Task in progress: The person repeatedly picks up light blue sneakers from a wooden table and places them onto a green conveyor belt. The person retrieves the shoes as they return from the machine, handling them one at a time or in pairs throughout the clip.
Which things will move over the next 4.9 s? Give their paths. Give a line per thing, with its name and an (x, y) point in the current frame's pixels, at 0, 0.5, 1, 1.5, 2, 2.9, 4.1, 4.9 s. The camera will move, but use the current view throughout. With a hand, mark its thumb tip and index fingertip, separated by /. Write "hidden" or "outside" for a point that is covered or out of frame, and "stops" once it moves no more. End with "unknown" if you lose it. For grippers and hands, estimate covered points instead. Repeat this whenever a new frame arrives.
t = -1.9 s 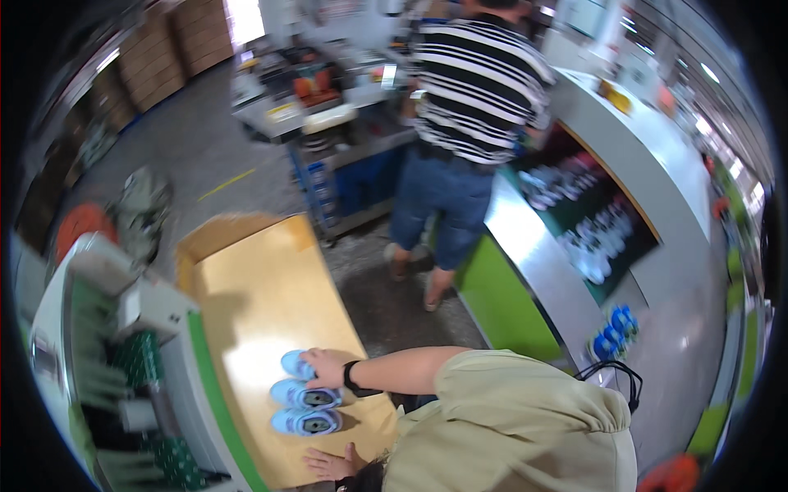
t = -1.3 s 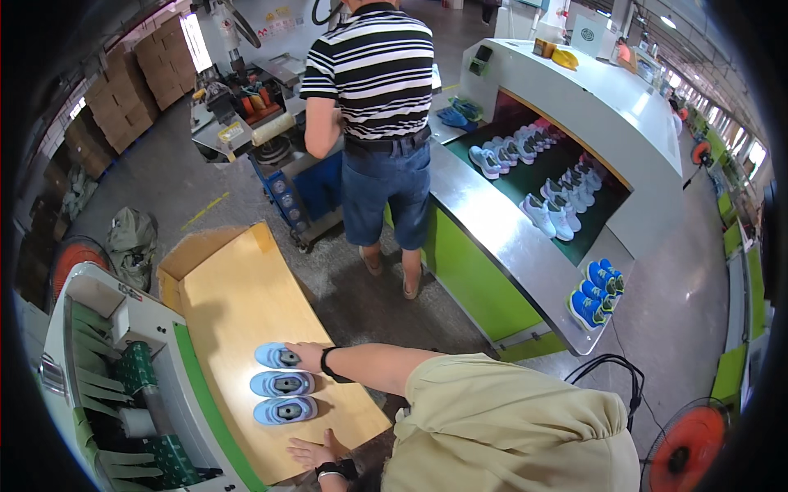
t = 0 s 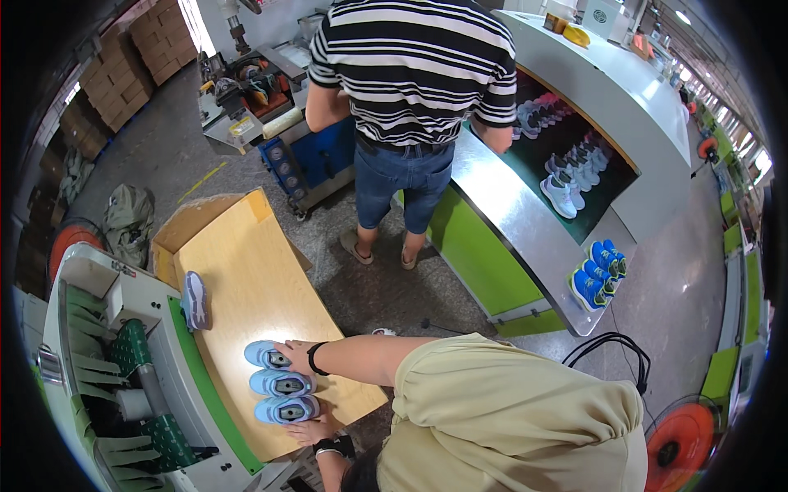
light blue sneaker: (287, 410) (287, 410) (287, 410) (287, 410) (287, 410) (287, 410) (265, 417) (156, 445)
light blue sneaker: (271, 354) (281, 349) (306, 348) (306, 348) (306, 348) (151, 343) (126, 363) (126, 363)
light blue sneaker: (195, 301) (195, 301) (195, 309) (217, 310) (227, 391) (137, 446) stops
light blue sneaker: hidden hidden hidden hidden hidden (182, 355) (267, 331) (194, 363)
left hand: (326, 409)/(285, 421) (335, 403)/(291, 420) (342, 404)/(305, 422) (299, 422)/(282, 430) (262, 395)/(221, 393) (201, 433)/(180, 450) (290, 400)/(264, 401) (168, 431)/(168, 462)
right hand: (291, 372)/(274, 343) (298, 365)/(283, 338) (231, 306)/(206, 298) (240, 309)/(226, 288) (252, 362)/(214, 337) (143, 347)/(125, 328) (281, 343)/(272, 317) (214, 350)/(195, 330)

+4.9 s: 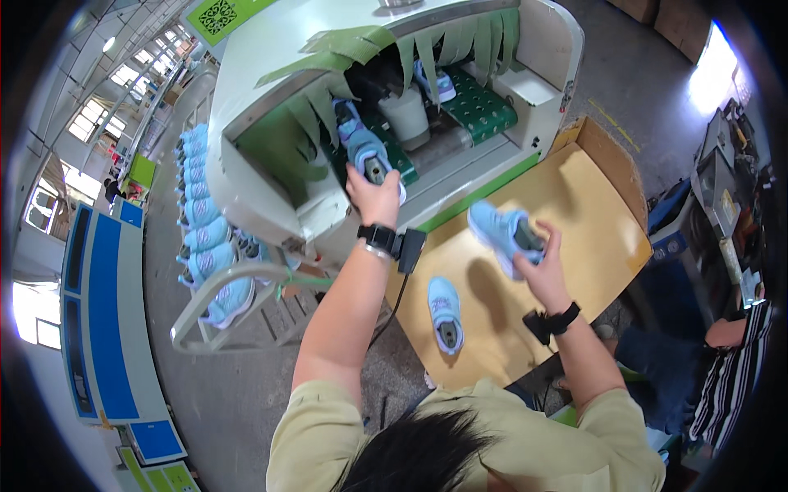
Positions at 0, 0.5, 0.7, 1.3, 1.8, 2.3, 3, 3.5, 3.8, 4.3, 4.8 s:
light blue sneaker: (445, 315) (445, 315) (444, 315) (443, 313) (447, 310) (398, 335) (377, 168) (369, 143) stops
light blue sneaker: (507, 237) (455, 96) (455, 96) (455, 96) (455, 96) (455, 96) (455, 96) hidden hidden hidden hidden
light blue sneaker: hidden (640, 229) (640, 229) (626, 231) (541, 263) (426, 343) (467, 315) (469, 84) (461, 91) stops
light blue sneaker: hidden hidden hidden hidden hidden hidden hidden (668, 233) (668, 233) (519, 204) (510, 279)
left hand: (394, 172)/(346, 164) (426, 288)/(403, 261) (448, 344)/(423, 308) (455, 341)/(421, 306) (470, 346)/(434, 294) (420, 357)/(379, 320) (408, 179)/(353, 155) (431, 262)/(396, 225) (449, 370)/(430, 321) stops
right hand: (519, 254)/(536, 223) (476, 156)/(498, 122) (490, 321)/(490, 291) (613, 262)/(642, 238) (535, 281)/(525, 278) (436, 333)/(453, 293) (484, 319)/(491, 288) (468, 123)/(480, 85) (458, 301)/(457, 265) (517, 231)/(530, 209) (505, 280)/(524, 256)

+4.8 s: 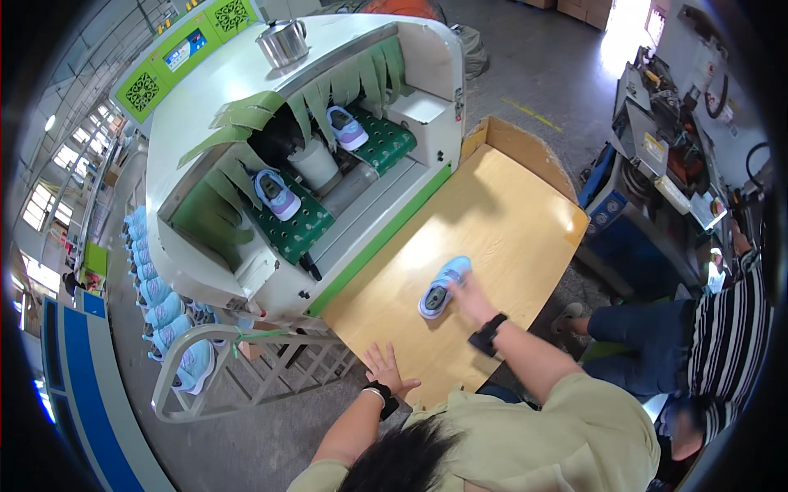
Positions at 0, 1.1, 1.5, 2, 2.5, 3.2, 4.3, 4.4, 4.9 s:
light blue sneaker: (445, 288) (396, 324) (396, 324) (396, 324) (396, 324) (396, 324) (389, 317) (387, 314) (287, 216)
light blue sneaker: hidden hidden hidden (510, 193) (510, 193) (510, 193) (470, 291) (467, 289) (367, 146)
left hand: (420, 385)/(386, 344) (406, 361)/(376, 317) (411, 358)/(381, 316) (413, 360)/(384, 318) (420, 370)/(389, 328) (420, 384)/(385, 343) (426, 322)/(376, 316) (424, 319)/(376, 313) (313, 228)/(261, 222)
right hand: (445, 291)/(457, 264) (501, 448)/(502, 449) (490, 463)/(492, 463) (493, 467)/(498, 465) (500, 464)/(504, 460) (510, 266)/(509, 245) (464, 311)/(482, 279) (459, 313)/(477, 278) (376, 169)/(389, 129)

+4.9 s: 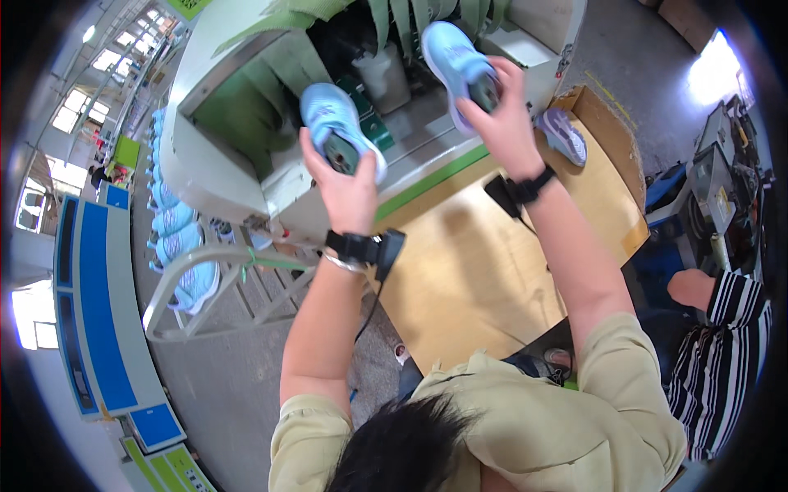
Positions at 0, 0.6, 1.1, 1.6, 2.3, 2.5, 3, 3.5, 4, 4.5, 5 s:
light blue sneaker: (340, 130) (311, 109) (311, 109) (311, 109) (311, 109) (311, 109) hidden hidden hidden hidden hidden
light blue sneaker: (461, 71) (412, 47) (412, 47) (412, 47) (412, 47) (412, 47) (412, 47) hidden hidden hidden hidden
light blue sneaker: (563, 135) (556, 138) (519, 232) (473, 278) (466, 295) (470, 297) (481, 298) (471, 298) (471, 298) (465, 297) (470, 185)
light blue sneaker: hidden hidden hidden hidden hidden hidden (561, 181) (547, 169) (442, 259) (428, 310) (415, 225)
left hand: (369, 151)/(305, 131) (431, 330)/(402, 290) (433, 321)/(407, 280) (434, 317)/(409, 273) unknown
right hand: (463, 100)/(489, 61) (571, 161)/(583, 137) (531, 258)/(542, 237) (462, 298)/(485, 259) (472, 296)/(484, 260) (472, 294)/(484, 259) (468, 301)/(481, 269) (546, 164)/(549, 173) (450, 272)/(470, 247) (479, 312)/(485, 273) (484, 204)/(505, 165)

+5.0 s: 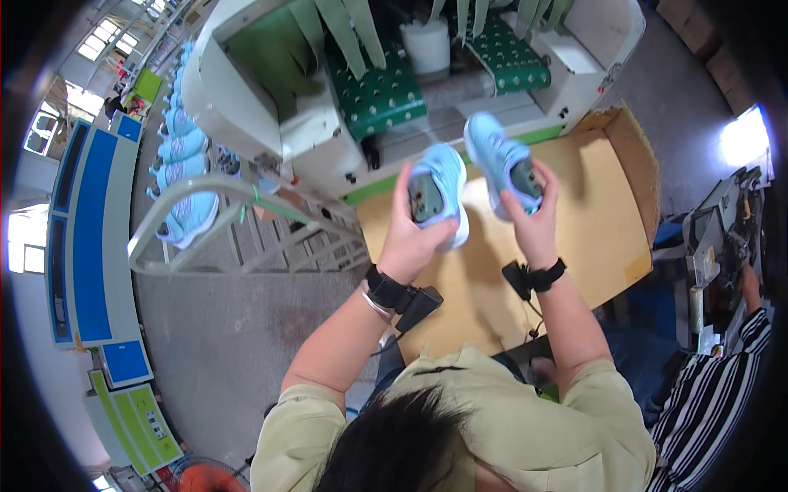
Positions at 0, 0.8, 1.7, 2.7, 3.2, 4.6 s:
light blue sneaker: (504, 165) (508, 26) (508, 26) (508, 26) (508, 26) hidden
light blue sneaker: (437, 193) (374, 58) (374, 58) (374, 58) hidden hidden
light blue sneaker: hidden (678, 265) (543, 195) (464, 262) (447, 251) (407, 242)
left hand: (455, 224)/(410, 165) (440, 308)/(422, 269) (438, 303)/(421, 263) (438, 303)/(420, 261) (451, 302)/(419, 251) (429, 267)/(390, 240)
right hand: (505, 194)/(534, 161) (470, 319)/(469, 284) (553, 219)/(575, 199) (443, 283)/(476, 247) (457, 330)/(460, 293) (536, 171)/(574, 169)

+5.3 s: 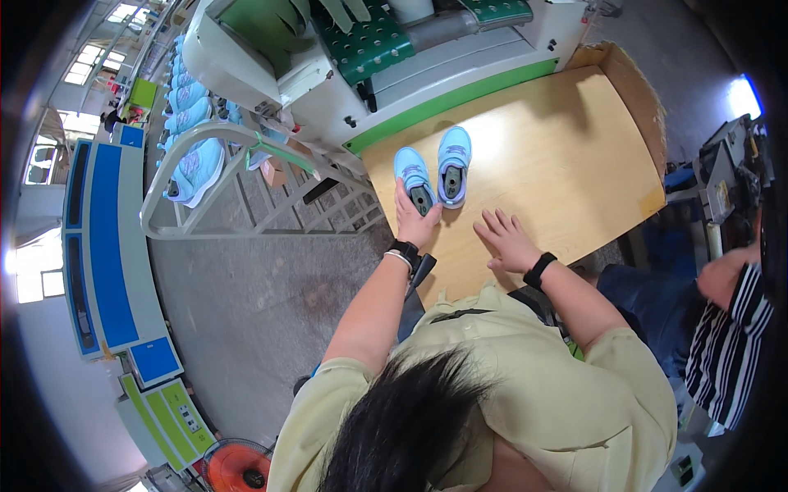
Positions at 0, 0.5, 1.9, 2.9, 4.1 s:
light blue sneaker: (453, 166) (453, 166) (450, 173) (381, 25) (366, 16)
light blue sneaker: hidden hidden (519, 135) (545, 66) outside
left hand: (440, 206)/(397, 179) (454, 195)/(427, 156) (463, 198)/(438, 170) (408, 34)/(352, 17) (422, 190)/(402, 167)
right hand: (490, 263)/(478, 221) (491, 271)/(479, 228) (477, 129)/(485, 102) (546, 86)/(574, 66) (497, 272)/(488, 220)

